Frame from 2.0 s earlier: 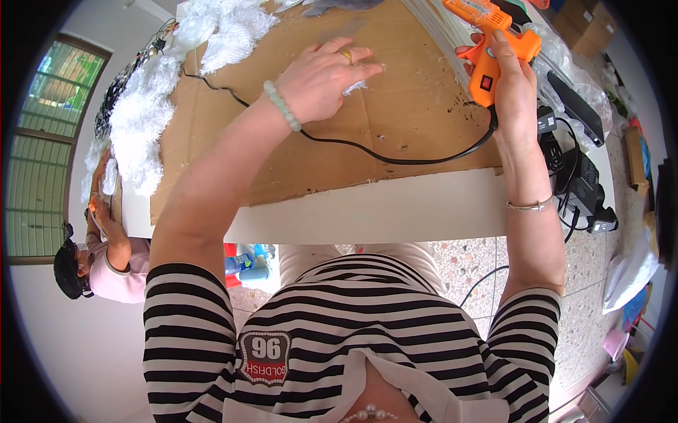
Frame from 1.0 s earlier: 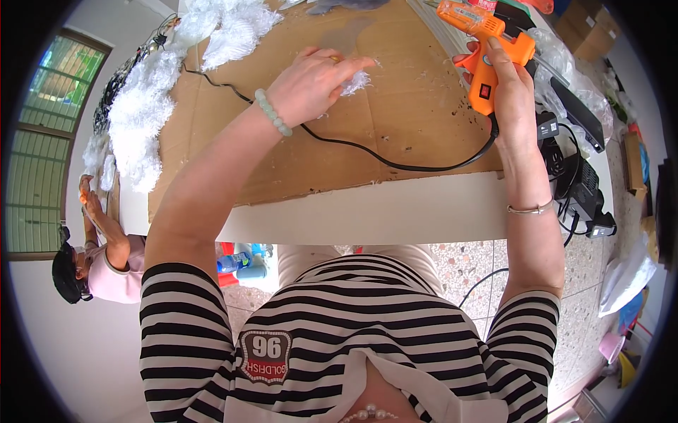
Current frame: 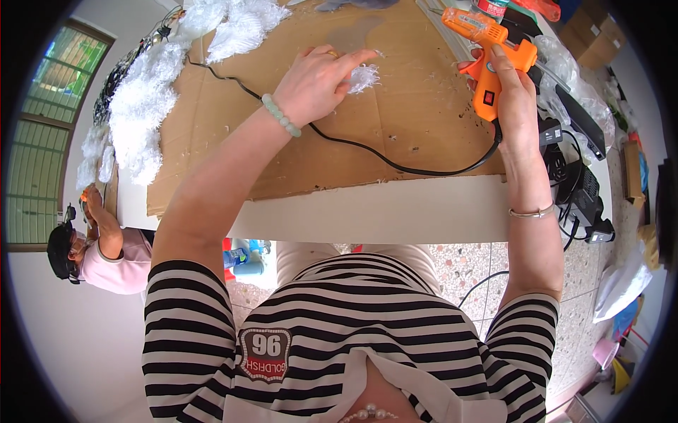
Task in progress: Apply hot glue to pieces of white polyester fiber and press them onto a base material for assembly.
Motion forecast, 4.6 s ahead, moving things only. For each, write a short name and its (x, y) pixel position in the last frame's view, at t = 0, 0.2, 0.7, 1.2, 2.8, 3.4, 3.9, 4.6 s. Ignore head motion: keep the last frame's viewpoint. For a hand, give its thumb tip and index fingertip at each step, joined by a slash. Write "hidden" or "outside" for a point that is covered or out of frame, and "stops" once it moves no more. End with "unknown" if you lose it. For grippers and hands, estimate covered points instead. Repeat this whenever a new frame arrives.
orange hot glue gun: (495, 51) (493, 51) (491, 51) (490, 53) (467, 39) (392, 50) (369, 60) (418, 30)
white fringed fiber piece: (358, 79) (352, 79) (355, 80) (323, 88) (323, 88) (323, 88) (325, 89) (340, 90)
left hand: (343, 81)/(372, 54) (341, 81)/(362, 49) (343, 82)/(372, 60) (291, 53)/(308, 37) (325, 71)/(334, 47) (281, 63)/(291, 38) (290, 65)/(303, 44) (302, 79)/(325, 62)
right hand: (496, 49)/(477, 46) (495, 49)/(476, 46) (492, 50)/(476, 47) (490, 51)/(475, 49) (475, 42)/(460, 39) (396, 54)/(389, 59) (368, 70)/(369, 69) (417, 34)/(411, 36)

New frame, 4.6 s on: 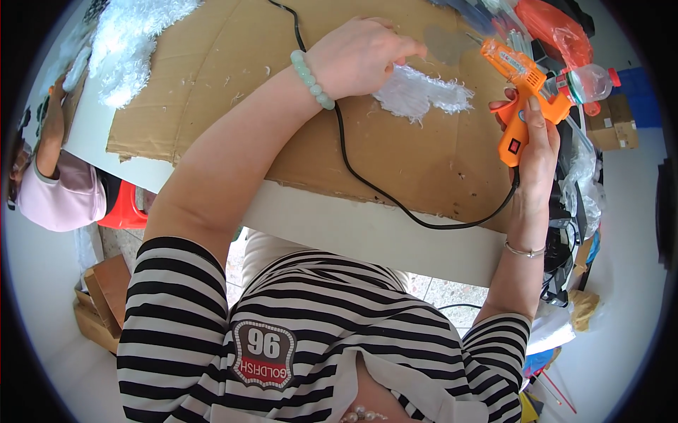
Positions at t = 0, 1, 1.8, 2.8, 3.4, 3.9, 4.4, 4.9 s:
orange hot glue gun: (527, 93) (535, 96) (508, 105) (483, 86) (472, 86) (471, 78) (467, 81) (500, 115)
white fringed fiber piece: (420, 92) (426, 92) (417, 86) (417, 81) (414, 77) (411, 72) (414, 71) (420, 77)
left hand: (383, 57)/(420, 55) (395, 66)/(428, 66) (395, 75)/(419, 42) (400, 79)/(410, 46) (401, 73)/(408, 39) (399, 73)/(405, 36) (402, 65)/(412, 24) (394, 69)/(400, 48)
right hand: (529, 99)/(511, 88) (540, 100)/(521, 86) (506, 116)/(488, 111) (474, 99)/(457, 85) (459, 103)/(443, 87) (457, 94)/(440, 81) (461, 89)/(444, 76) (491, 136)/(487, 124)

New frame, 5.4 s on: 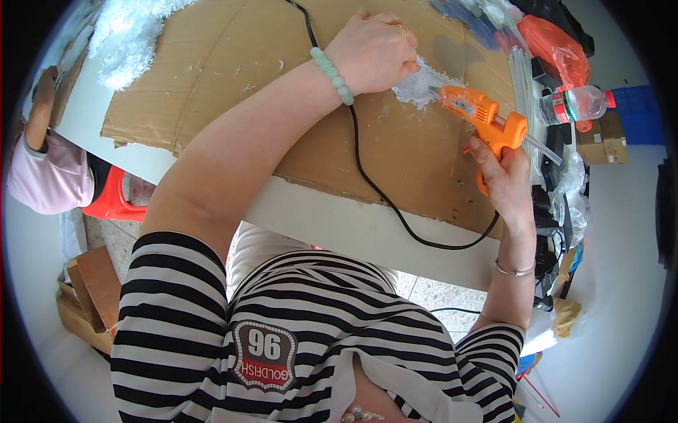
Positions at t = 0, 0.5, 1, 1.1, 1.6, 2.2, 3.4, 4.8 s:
orange hot glue gun: (488, 122) (485, 124) (473, 125) (472, 123) (473, 118) (458, 103) (519, 83) (498, 80)
white fringed fiber piece: (423, 85) (422, 83) (422, 82) (420, 80) (419, 79) (404, 76) (423, 85) (429, 78)
left hand: (405, 63)/(401, 63) (404, 61)/(398, 64) (405, 61)/(396, 64) (405, 60)/(397, 64) (410, 60)/(396, 63) (428, 51)/(401, 63) (401, 65)/(397, 62) (408, 67)/(413, 63)
right hand: (475, 139)/(474, 131) (473, 147)/(475, 143) (461, 151)/(466, 145) (461, 150)/(465, 144) (464, 142)/(462, 148) (449, 130)/(452, 129) (520, 84)/(502, 72) (496, 75)/(479, 68)

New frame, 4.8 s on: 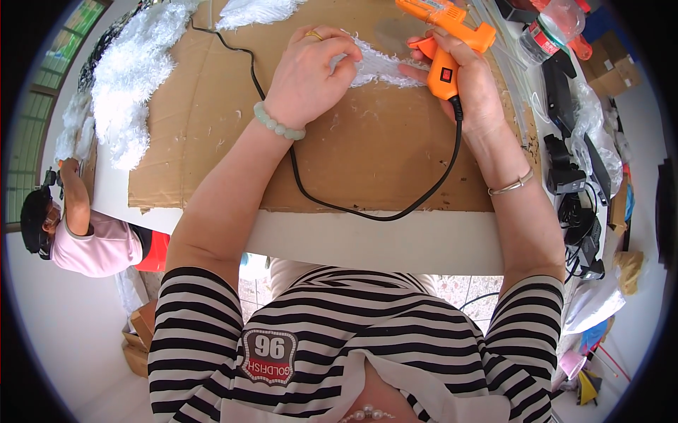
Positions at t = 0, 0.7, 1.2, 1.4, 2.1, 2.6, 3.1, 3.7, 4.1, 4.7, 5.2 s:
orange hot glue gun: (447, 35) (444, 35) (444, 33) (442, 33) (442, 32) (440, 34) (441, 34) (443, 27) (439, 22) (396, 67) (388, 71)
white fringed fiber piece: (375, 67) (360, 63) (367, 58) (365, 56) (363, 56) (374, 59) (362, 57) (358, 70) (349, 90) (348, 96) (343, 99)
left hand: (351, 66)/(353, 59) (310, 35)/(301, 31) (335, 75)/(332, 67) (338, 69)/(331, 62) (347, 61)/(341, 36) (371, 56)/(361, 27) (334, 35)/(327, 16) (325, 54)/(332, 37) (308, 88)/(315, 59) (303, 83)/(315, 55) (300, 85)/(317, 58)
right hand: (440, 31)/(423, 32) (439, 32)/(421, 31) (440, 33)/(421, 32) (440, 33)/(421, 33) (437, 33)/(420, 33) (433, 35)/(417, 34) (435, 34)/(419, 34) (436, 29)/(422, 31) (441, 36)/(419, 37) (394, 96)/(394, 92) (387, 97)/(395, 104)

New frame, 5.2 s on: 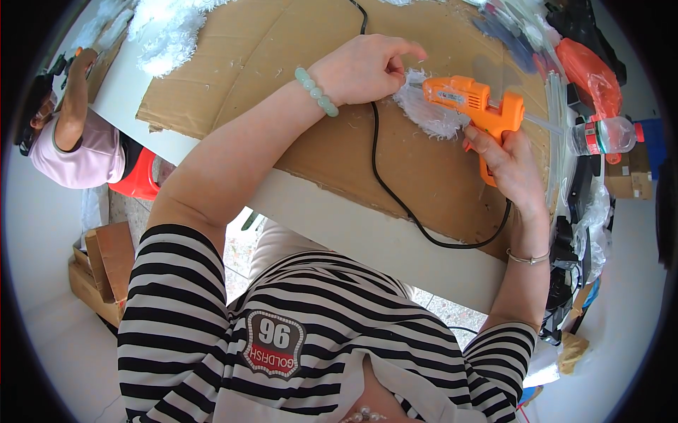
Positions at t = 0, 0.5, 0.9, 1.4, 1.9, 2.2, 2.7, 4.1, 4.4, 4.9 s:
orange hot glue gun: (480, 110) (482, 115) (485, 119) (506, 123) (525, 105) (524, 102) (522, 103) hidden (519, 103) (563, 124)
white fringed fiber piece: (427, 111) (427, 112) (423, 109) (426, 106) (439, 107) (441, 109) (442, 108) hidden (444, 110) (451, 113)
left hand: (396, 76)/(421, 61) (397, 77)/(420, 61) (395, 76)/(420, 60) (395, 71)/(418, 55) (397, 74)/(399, 68) (412, 86)/(414, 84) (399, 97)/(393, 91) (405, 68)/(427, 63) (410, 73)/(435, 75) (412, 95)/(427, 89)
right hand: (470, 132)/(470, 139) (473, 137)/(474, 139) (478, 141)/(478, 138) (502, 148)/(497, 141) (523, 118)/(508, 109) (526, 111)/(512, 105) (523, 111)/(508, 104) unknown

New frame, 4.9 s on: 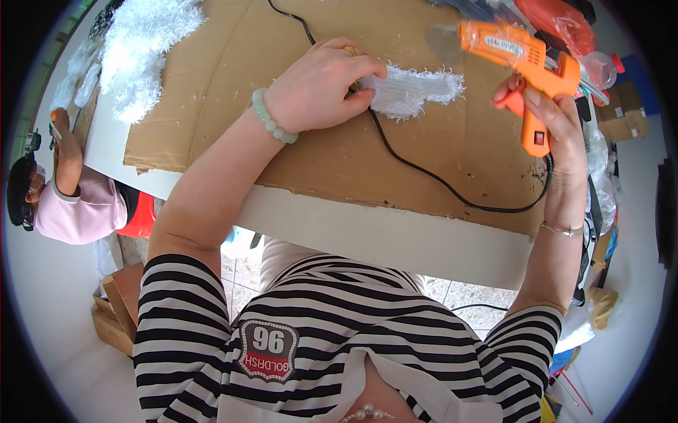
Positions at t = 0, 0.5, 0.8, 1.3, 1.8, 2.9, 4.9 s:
orange hot glue gun: (527, 70) (498, 92) (497, 95) (486, 115) (480, 115) (459, 107) (455, 63)
left hand: (366, 83)/(379, 73) (378, 97)/(374, 87) (377, 110)/(381, 83) (381, 109)/(381, 103) (380, 106)/(376, 105) (354, 86)/(383, 81) (388, 81)/(385, 75)
right hand: (529, 90)/(509, 79) (505, 110)/(480, 106) (516, 109)/(483, 105) (487, 137)/(479, 120) (479, 136)/(474, 123) (457, 127)/(458, 124) (456, 56)/(436, 53)

